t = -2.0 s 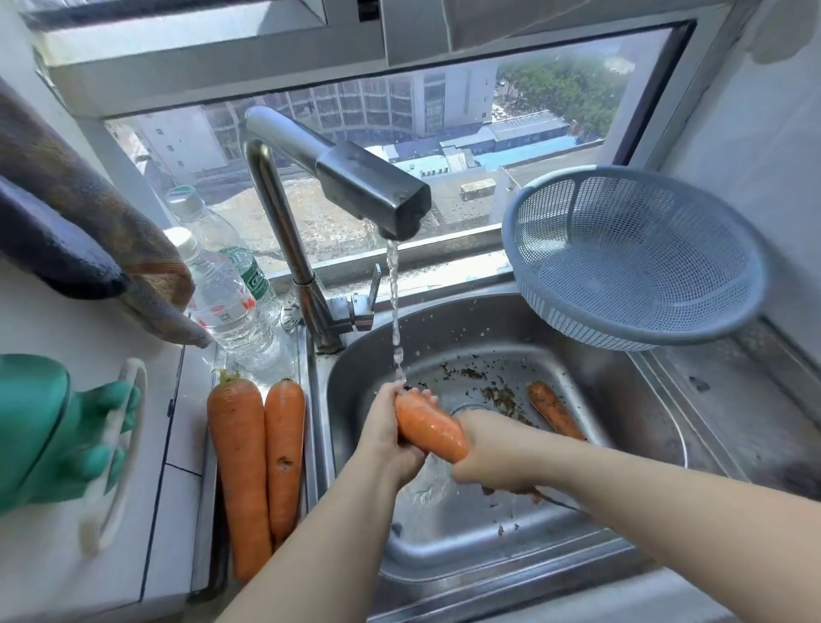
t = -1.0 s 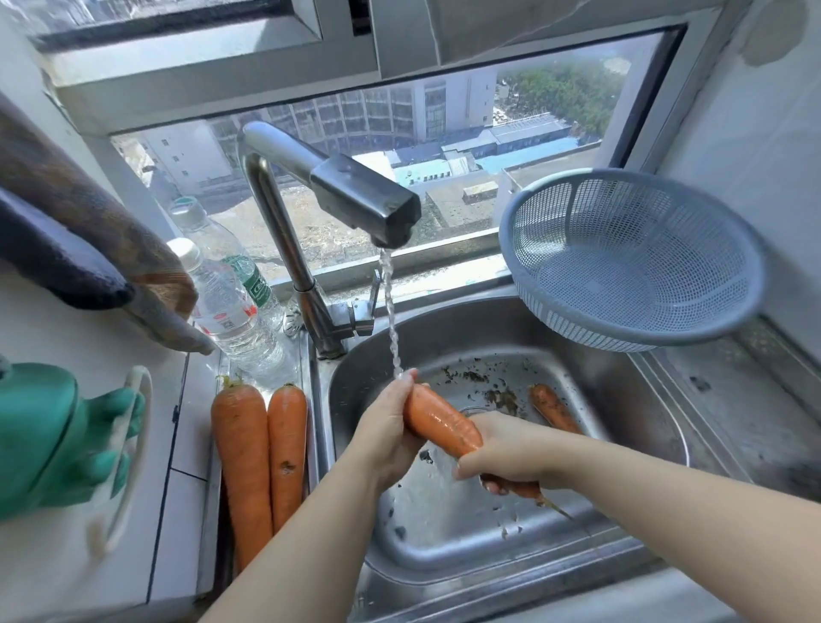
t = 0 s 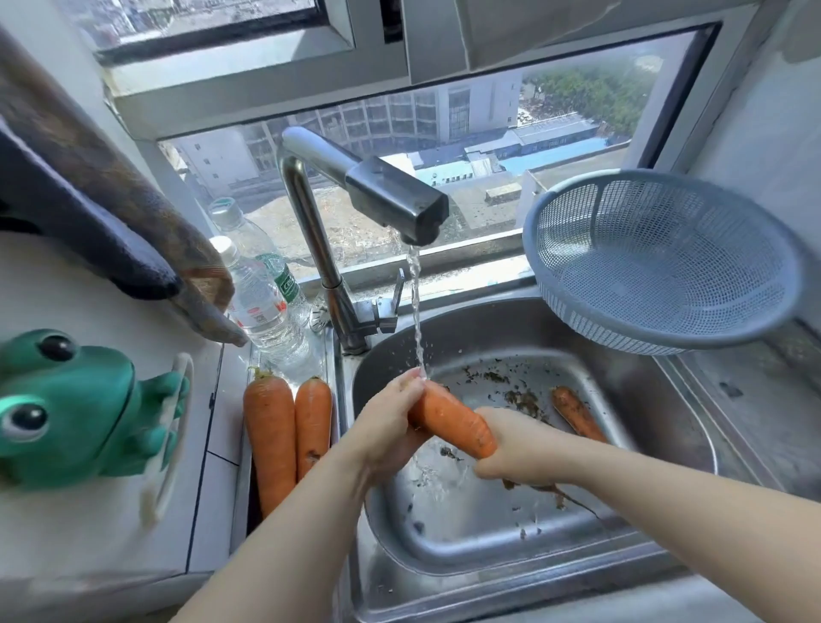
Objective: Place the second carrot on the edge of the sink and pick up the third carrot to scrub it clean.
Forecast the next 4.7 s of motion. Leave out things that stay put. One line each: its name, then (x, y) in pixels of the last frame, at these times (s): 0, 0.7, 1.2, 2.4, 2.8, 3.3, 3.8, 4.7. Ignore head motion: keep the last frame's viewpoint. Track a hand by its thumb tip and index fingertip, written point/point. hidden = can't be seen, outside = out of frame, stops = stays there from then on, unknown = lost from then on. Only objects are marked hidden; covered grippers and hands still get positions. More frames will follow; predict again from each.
large orange carrot with a thin root tail: (470, 432) (420, 429) (404, 422) (417, 427) (418, 427) (411, 425) (414, 427) (409, 432)
left hand: (432, 379)/(437, 368) (437, 457)/(424, 452) (420, 440)/(407, 448) (436, 440)/(429, 448) (434, 447)/(427, 451) (425, 448)/(420, 450) (429, 453)/(417, 448) (426, 458)/(416, 455)
right hand: (479, 464)/(472, 448) (451, 410)/(430, 401) (432, 399)/(410, 372) (415, 375)/(409, 392) (412, 389)/(408, 397) (407, 393)/(404, 395) (413, 396)/(404, 400) (411, 403)/(402, 403)

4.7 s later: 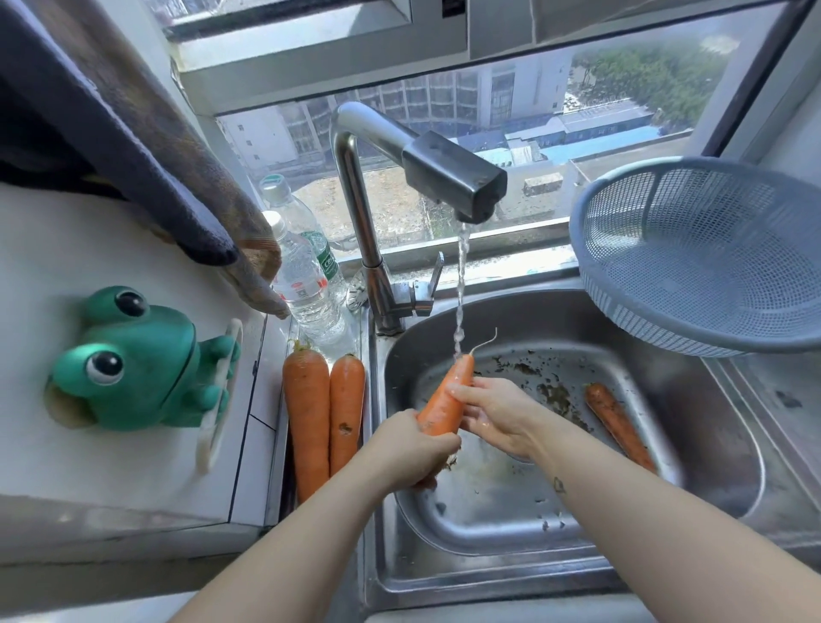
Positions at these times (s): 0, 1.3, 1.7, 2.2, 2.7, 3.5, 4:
large orange carrot with a thin root tail: (441, 414) (456, 428) (441, 423) (446, 423) (444, 422) (447, 417) (454, 417)
left hand: (457, 440)/(447, 437) (469, 459)/(448, 444) (461, 445)/(453, 450) (463, 453)/(452, 448) (454, 461)/(438, 441) (450, 451)/(425, 426) (458, 446)/(436, 424)
right hand: (444, 386)/(435, 386) (473, 358)/(457, 384) (455, 368)/(443, 374) (459, 360)/(446, 373) (469, 354)/(450, 368) (465, 355)/(453, 370) (487, 346)/(468, 362)

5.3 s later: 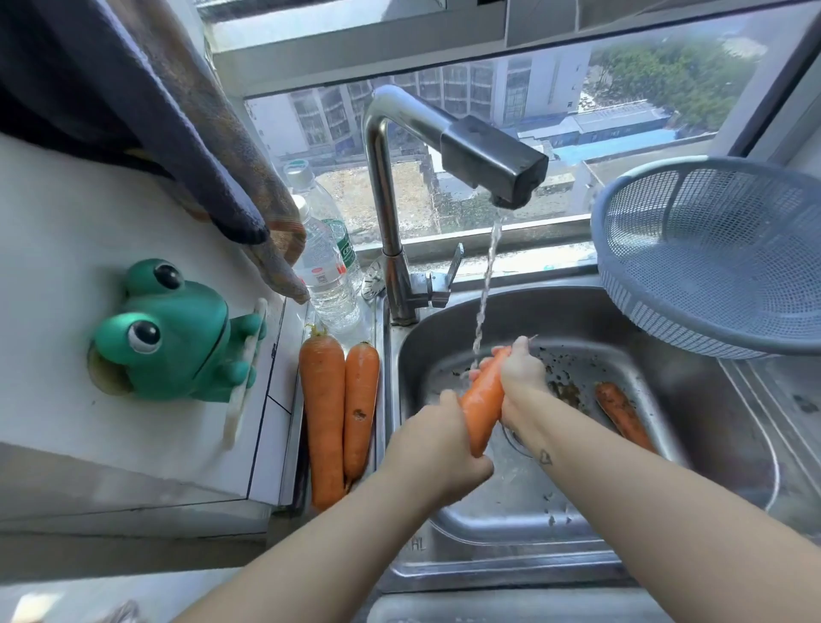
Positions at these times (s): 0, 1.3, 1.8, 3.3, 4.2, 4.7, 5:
large orange carrot with a thin root tail: (480, 407) (480, 408) (464, 391) (497, 368) (497, 351) (500, 361) (489, 390)
left hand: (484, 449)/(461, 414) (493, 450)/(471, 405) (492, 425)/(486, 423) (499, 343)/(513, 379) (507, 335)/(510, 355) (492, 337)/(511, 360) (495, 371)/(513, 378)
right hand: (519, 336)/(486, 351) (514, 329)/(488, 350) (436, 365)/(494, 315) (497, 297)/(500, 306) (496, 291)/(501, 292) (486, 302)/(496, 303) (461, 339)/(505, 290)

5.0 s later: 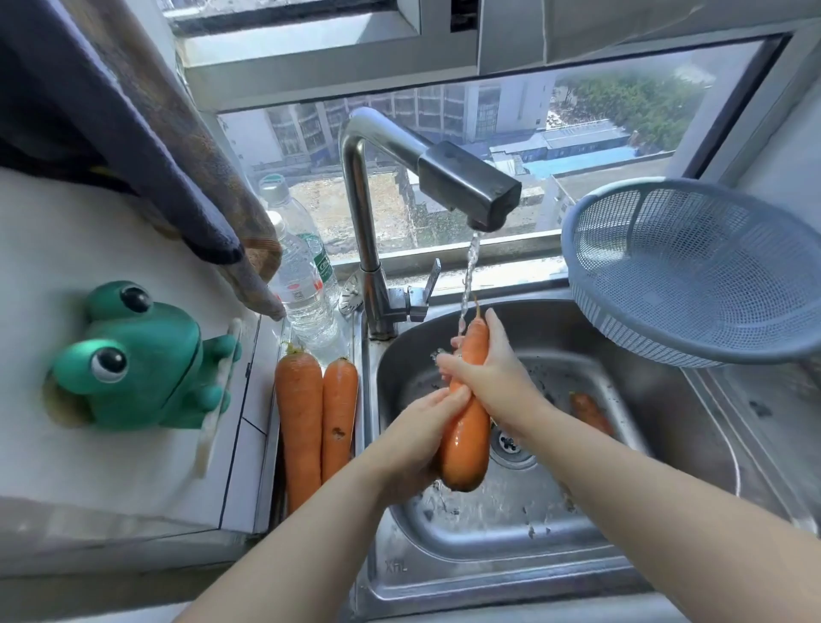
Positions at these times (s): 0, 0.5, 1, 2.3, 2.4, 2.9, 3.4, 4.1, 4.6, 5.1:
large orange carrot with a thin root tail: (468, 405) (458, 415) (449, 422) (435, 397) (448, 382) (469, 351) (483, 360) (471, 368) (474, 356) (492, 387)
left hand: (473, 386)/(491, 391) (465, 397)/(459, 370) (483, 460)/(455, 408) (446, 365)/(472, 399) (451, 352)/(475, 389) (442, 335)/(438, 336) (441, 307)/(435, 323) (417, 308)/(423, 315) (490, 331)/(397, 318) (444, 315)/(445, 326)
right hand: (439, 354)/(481, 305) (472, 319)/(454, 349) (454, 334)/(443, 352) (445, 347)/(433, 352) (460, 335)/(455, 341) (511, 334)/(492, 376) (486, 404)/(502, 393) (473, 397)/(487, 385) (482, 389)/(499, 397) (508, 429)/(513, 420)

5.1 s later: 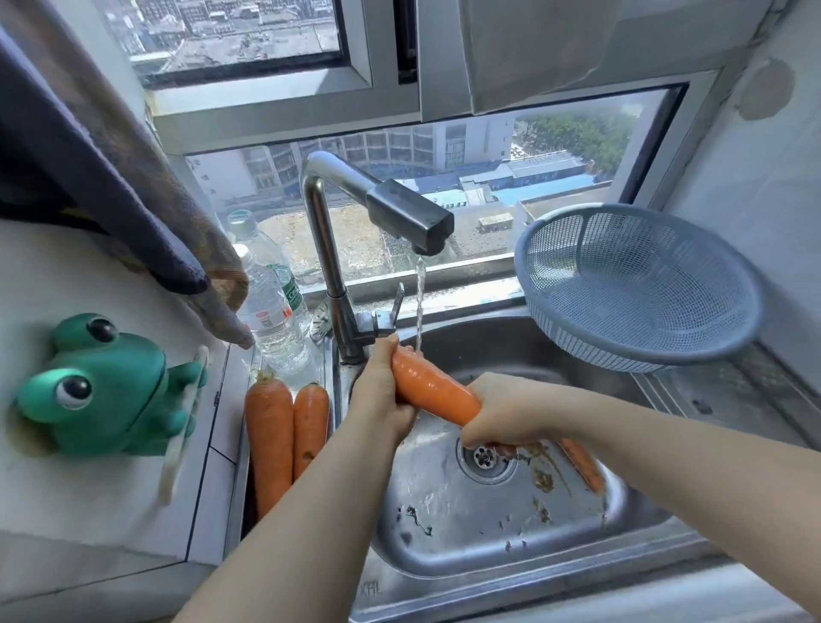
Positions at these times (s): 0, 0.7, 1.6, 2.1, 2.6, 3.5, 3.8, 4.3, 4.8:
large orange carrot with a thin root tail: (454, 401) (461, 389) (461, 383) (467, 395) (476, 394) (434, 397) (432, 393) (446, 387) (442, 396)
left hand: (407, 335)/(409, 345) (425, 332)/(423, 333) (403, 323)/(415, 340) (417, 337)/(430, 337) (449, 372)/(442, 332) (373, 331)/(410, 340) (375, 339)/(395, 340) (434, 349)/(376, 342) (389, 321)/(414, 339)
right hand: (469, 439)/(473, 430) (469, 437)/(480, 424) (472, 395)/(477, 374) (454, 436)/(461, 420) (452, 418)/(454, 411) (426, 418)/(435, 415) (430, 437)/(428, 415) (462, 411)/(465, 400) (423, 434)/(433, 429)

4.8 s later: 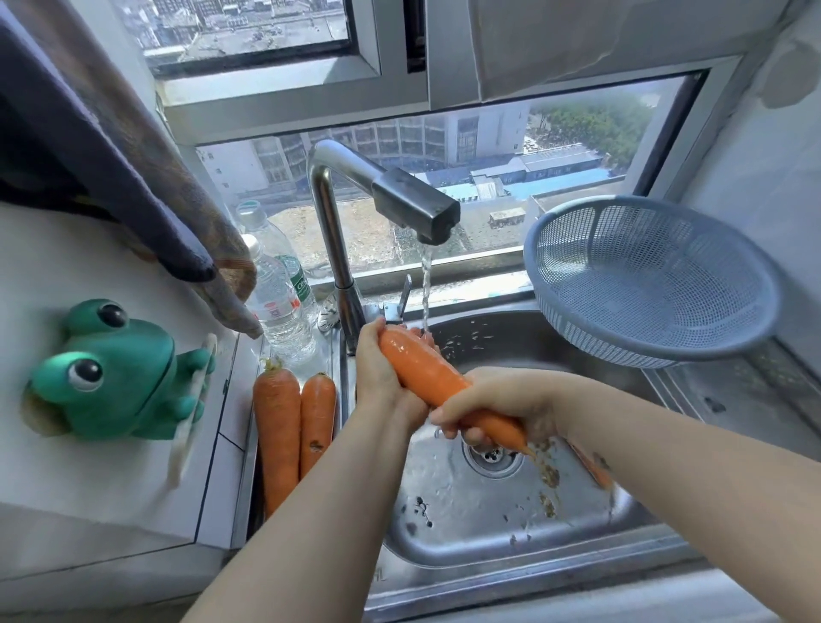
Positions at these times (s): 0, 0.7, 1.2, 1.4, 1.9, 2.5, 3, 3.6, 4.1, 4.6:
large orange carrot with a thin root tail: (446, 388) (416, 344) (407, 347) (406, 349) (410, 339) (414, 341) (414, 342) (428, 361) (441, 380) (413, 398)
left hand: (395, 312)/(420, 331) (392, 283)/(368, 278) (376, 284)/(351, 281) (378, 289)/(350, 285) (382, 286)/(355, 281) (385, 285)/(357, 280) (380, 283)/(352, 279) (406, 343)/(413, 336) (445, 392)/(449, 379) (422, 452)/(425, 443)
right hand: (427, 424)/(437, 420) (414, 367)/(408, 351) (413, 351)/(393, 349) (413, 353)/(394, 350) (419, 341)/(404, 346) (423, 356)/(406, 347) (424, 358)/(406, 347) (447, 320)/(480, 358) (453, 325)/(483, 325) (397, 373)/(426, 341)

